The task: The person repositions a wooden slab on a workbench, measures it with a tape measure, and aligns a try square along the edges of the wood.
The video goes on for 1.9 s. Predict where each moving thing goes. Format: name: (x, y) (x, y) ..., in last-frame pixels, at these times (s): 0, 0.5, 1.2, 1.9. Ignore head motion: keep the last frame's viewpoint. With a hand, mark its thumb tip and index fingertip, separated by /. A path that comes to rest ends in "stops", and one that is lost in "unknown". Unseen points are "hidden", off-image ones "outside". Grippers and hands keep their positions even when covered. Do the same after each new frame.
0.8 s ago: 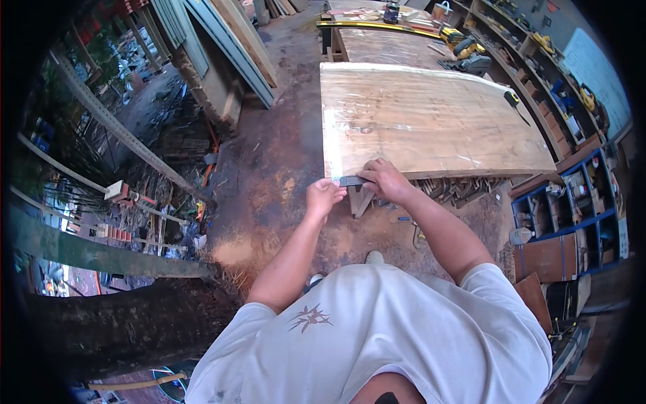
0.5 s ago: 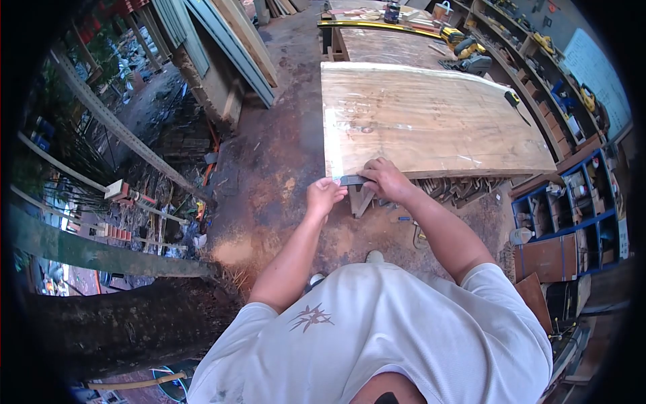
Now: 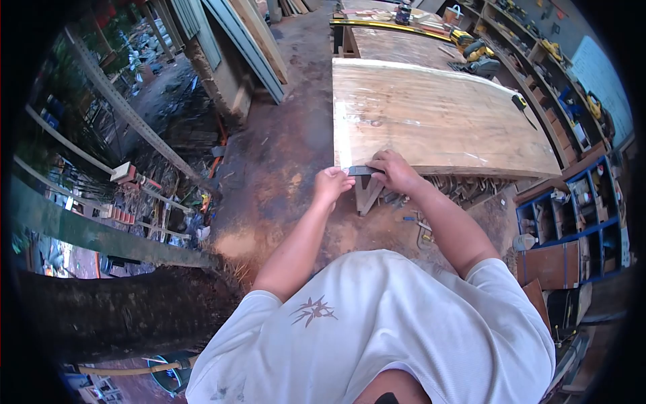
metal try square: (359, 171) (359, 171) (374, 171) (366, 164)
left hand: (347, 170)/(347, 172) (346, 169)/(347, 172) (366, 179)/(365, 163) (357, 165)/(357, 154)

